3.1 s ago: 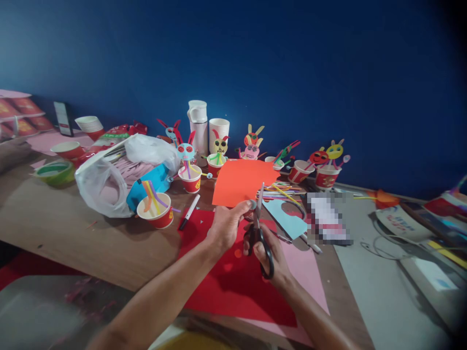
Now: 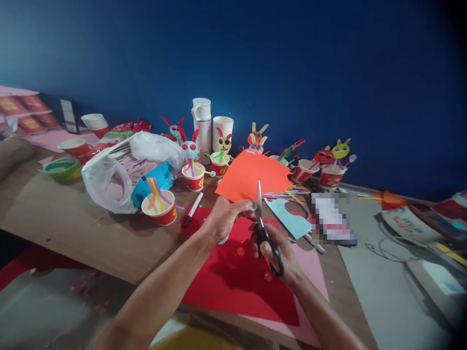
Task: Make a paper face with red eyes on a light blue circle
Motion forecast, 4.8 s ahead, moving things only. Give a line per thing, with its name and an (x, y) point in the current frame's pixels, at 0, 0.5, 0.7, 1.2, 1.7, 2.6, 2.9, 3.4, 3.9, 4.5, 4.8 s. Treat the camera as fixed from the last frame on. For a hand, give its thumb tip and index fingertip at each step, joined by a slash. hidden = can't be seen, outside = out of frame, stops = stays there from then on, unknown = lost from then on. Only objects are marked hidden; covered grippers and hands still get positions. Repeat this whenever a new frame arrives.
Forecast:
black-handled scissors: (262, 225) (260, 227) (259, 227) (260, 230) (260, 229) (260, 230) (262, 231) (265, 232) (269, 235) (295, 220) (294, 222)
orange paper sheet: (252, 176) (251, 180) (250, 181) (248, 183) (248, 183) (249, 183) (251, 185) (251, 186) (244, 180) (264, 186) (269, 189)
small round paper cutout: (254, 206) (250, 208) (248, 209) (246, 211) (247, 211) (247, 210) (247, 212) (247, 212) (244, 205) (262, 221) (267, 226)
left hand: (253, 203)/(251, 197) (250, 205)/(250, 196) (248, 207)/(248, 197) (249, 211)/(246, 202) (251, 210)/(250, 199) (250, 210)/(248, 202) (250, 211)/(248, 203) (251, 211)/(248, 202) (247, 204)/(243, 197) (267, 218)/(267, 208) (271, 222)/(274, 211)
right hand: (260, 243)/(251, 230) (257, 248)/(250, 234) (256, 247)/(250, 234) (259, 251)/(255, 239) (262, 251)/(253, 239) (261, 251)/(253, 238) (260, 250)/(254, 235) (263, 248)/(257, 234) (270, 259)/(263, 235) (272, 223)/(280, 215) (272, 226)/(284, 211)

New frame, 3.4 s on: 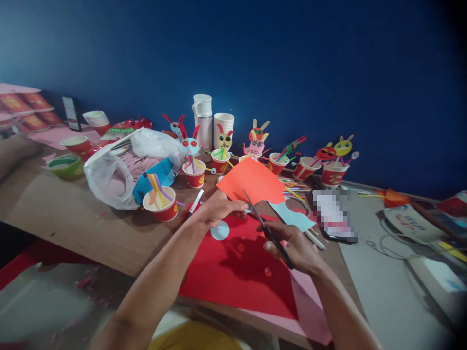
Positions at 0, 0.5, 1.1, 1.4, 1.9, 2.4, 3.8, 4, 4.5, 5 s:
black-handled scissors: (265, 227) (269, 231) (295, 216) (294, 218) (305, 219) (315, 221) (267, 230) stops
orange paper sheet: (251, 182) (244, 176) (265, 182) (269, 185) (279, 186) (287, 194) (256, 181) (259, 182) (261, 185) (264, 188)
small round paper cutout: (247, 208) (244, 201) (262, 217) (267, 221) (279, 222) (282, 219) (250, 198) (255, 199) (255, 201) (259, 206)
left hand: (252, 207)/(248, 198) (247, 200)/(243, 193) (267, 213)/(267, 204) (271, 217)/(274, 207) (280, 217)/(279, 212) (289, 221)/(279, 224) (255, 194)/(253, 199) (260, 197)/(258, 200) (260, 199)/(260, 201) (264, 205)/(264, 205)
right hand: (263, 244)/(257, 230) (270, 254)/(264, 231) (272, 219)/(281, 211) (272, 221)/(284, 207) (278, 221)/(292, 211) (288, 220)/(302, 214) (258, 244)/(258, 233) (261, 241)/(261, 233) stops

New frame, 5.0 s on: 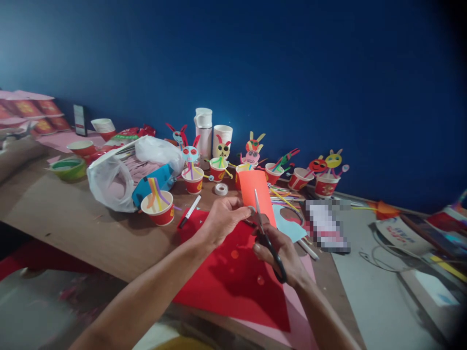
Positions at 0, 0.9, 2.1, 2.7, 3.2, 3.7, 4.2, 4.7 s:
black-handled scissors: (262, 233) (262, 235) (262, 236) (267, 253) (280, 216) (287, 217) (293, 220) (290, 221)
orange paper sheet: (256, 194) (270, 198) (266, 196) (260, 182) (272, 193) (283, 198) (285, 201) (280, 200)
small round paper cutout: (251, 211) (249, 215) (247, 213) (233, 191) (248, 205) (264, 221) (270, 224) (265, 221)
left hand: (255, 210)/(256, 210) (252, 213)/(254, 214) (253, 211)/(254, 210) (239, 191)/(233, 197) unknown
right hand: (254, 245)/(256, 239) (253, 249)/(255, 242) (253, 246)/(257, 243) (270, 275)/(269, 264) (261, 223)/(266, 213) (267, 221)/(272, 215) (271, 223)/(276, 219) (268, 222)/(275, 218)

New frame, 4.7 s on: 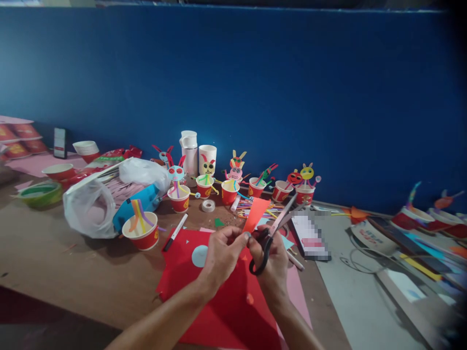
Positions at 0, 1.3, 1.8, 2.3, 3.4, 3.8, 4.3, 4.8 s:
black-handled scissors: (270, 233) (240, 254) (236, 254) (240, 253) stops
orange paper sheet: (255, 214) (234, 205) (232, 204) (254, 225) stops
small round paper cutout: (247, 235) (217, 209) (215, 211) (221, 221) (229, 230) (229, 230) (227, 231) (226, 231)
left hand: (249, 234)/(248, 241) (219, 207)/(219, 213) (216, 209)/(217, 215) (226, 217)/(223, 225) (232, 228)/(232, 231) (232, 228)/(231, 232) (229, 230)/(227, 235) (227, 232)/(228, 234)
right hand: (250, 236)/(257, 232) (232, 266)/(234, 263) (230, 268)/(231, 263) (232, 264)/(232, 258) (234, 264)/(234, 263) (232, 264)/(234, 265) (231, 266)/(235, 267) (231, 266)/(232, 262)

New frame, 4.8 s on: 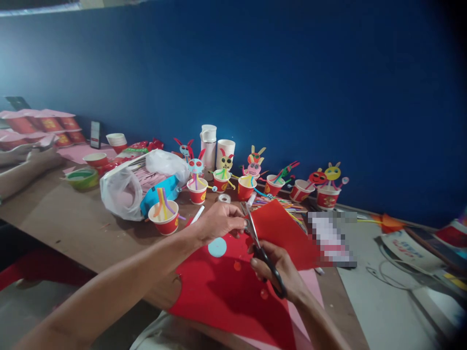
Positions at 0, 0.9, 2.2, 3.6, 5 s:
black-handled scissors: (258, 247) (259, 245) (274, 218) (275, 222) (250, 233)
small round paper cutout: (245, 224) (246, 223) (256, 226) (252, 228) (241, 218)
left hand: (246, 225)/(247, 227) (250, 224)/(249, 228) (256, 227)/(255, 232) (256, 226)/(253, 231) (243, 217)/(244, 218)
right hand: (249, 258)/(249, 254) (249, 257)/(250, 254) (261, 229)/(264, 217) (255, 226)/(263, 222) (243, 244)/(244, 238)

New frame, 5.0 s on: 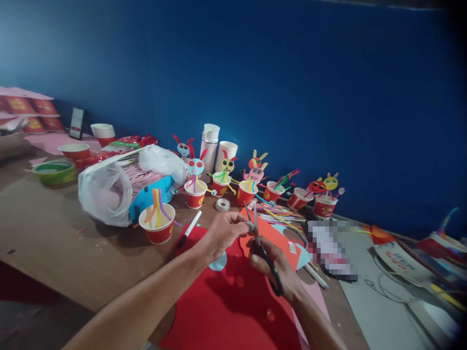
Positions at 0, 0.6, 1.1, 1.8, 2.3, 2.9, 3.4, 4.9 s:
black-handled scissors: (258, 244) (257, 244) (258, 245) (258, 248) (262, 245) (271, 240) (267, 243) (257, 243)
small round paper cutout: (250, 227) (250, 227) (248, 228) (245, 230) (246, 234) (256, 254) (255, 252) (247, 222)
left hand: (252, 226)/(253, 227) (251, 226)/(252, 228) (249, 229)/(251, 229) (245, 231)/(249, 231) (247, 233)/(249, 234) (256, 255)/(254, 256) (256, 252)/(256, 254) (248, 221)/(250, 224)
right hand: (251, 257)/(250, 250) (252, 257)/(250, 251) (251, 258)/(250, 254) (252, 262)/(253, 258) (257, 258)/(258, 252) (260, 256)/(260, 240) (261, 250)/(260, 237) (248, 255)/(249, 249)

